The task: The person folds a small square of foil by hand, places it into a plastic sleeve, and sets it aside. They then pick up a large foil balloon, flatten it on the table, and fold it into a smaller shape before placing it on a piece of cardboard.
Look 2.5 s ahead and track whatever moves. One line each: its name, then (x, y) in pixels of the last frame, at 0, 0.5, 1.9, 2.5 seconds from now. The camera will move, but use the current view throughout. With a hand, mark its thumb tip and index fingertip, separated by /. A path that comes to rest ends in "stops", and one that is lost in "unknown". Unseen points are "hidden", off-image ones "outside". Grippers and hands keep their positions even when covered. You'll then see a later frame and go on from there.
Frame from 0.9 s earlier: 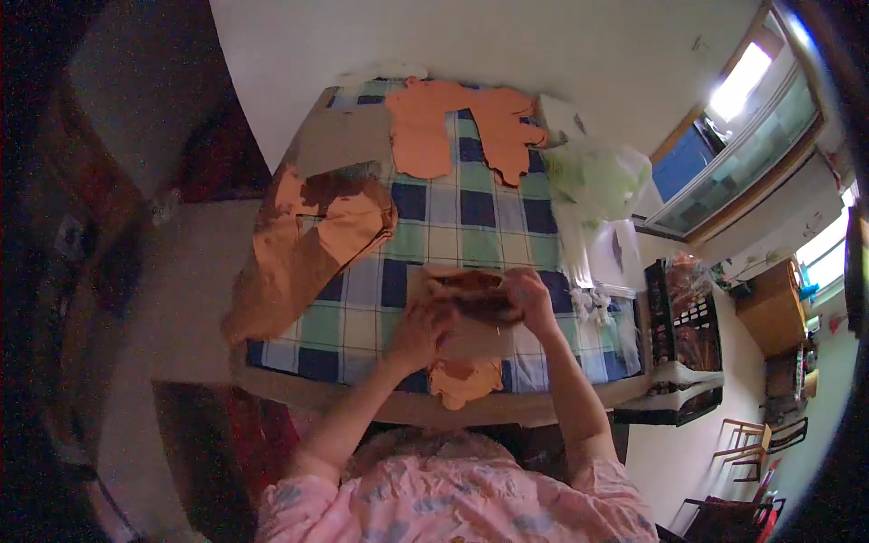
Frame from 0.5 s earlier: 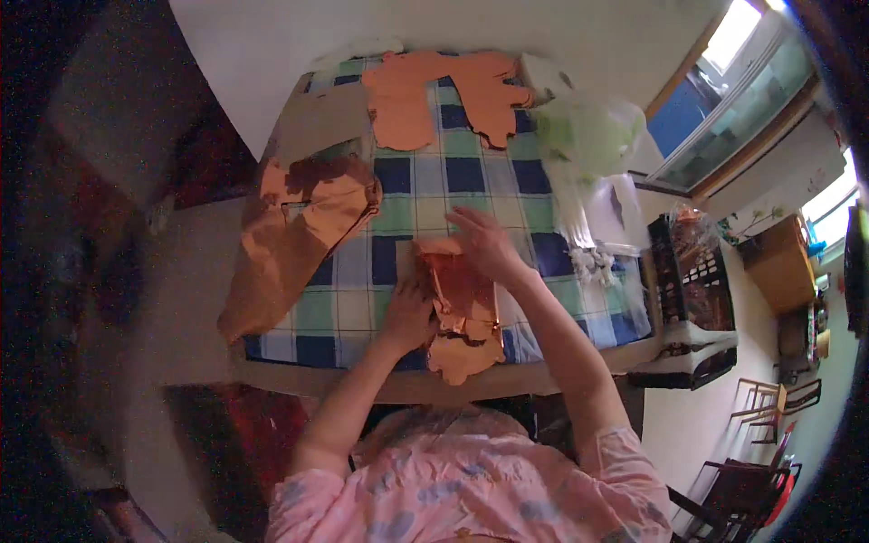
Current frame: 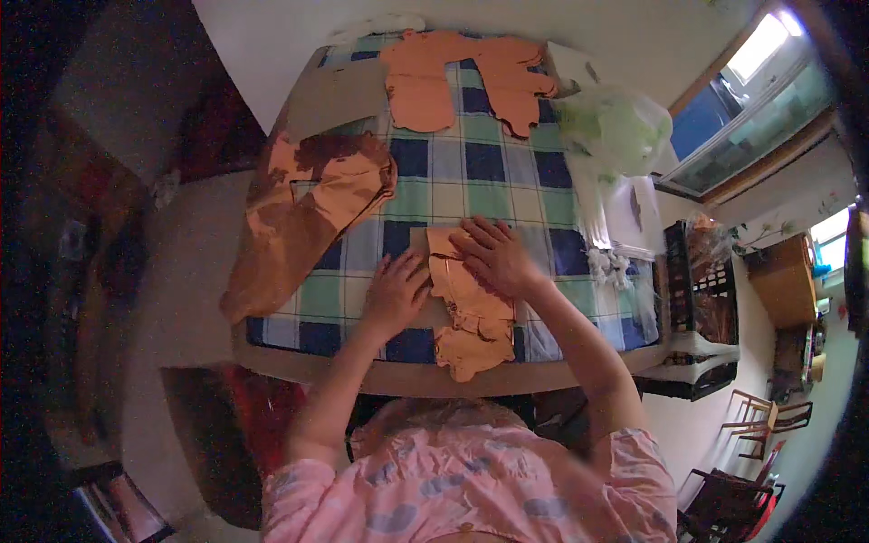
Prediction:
left hand: (426, 290)/(427, 267) (464, 270)/(462, 242) stops
right hand: (470, 262)/(456, 236) (499, 245)/(496, 230) (504, 288)/(518, 265) (505, 301)/(520, 277)

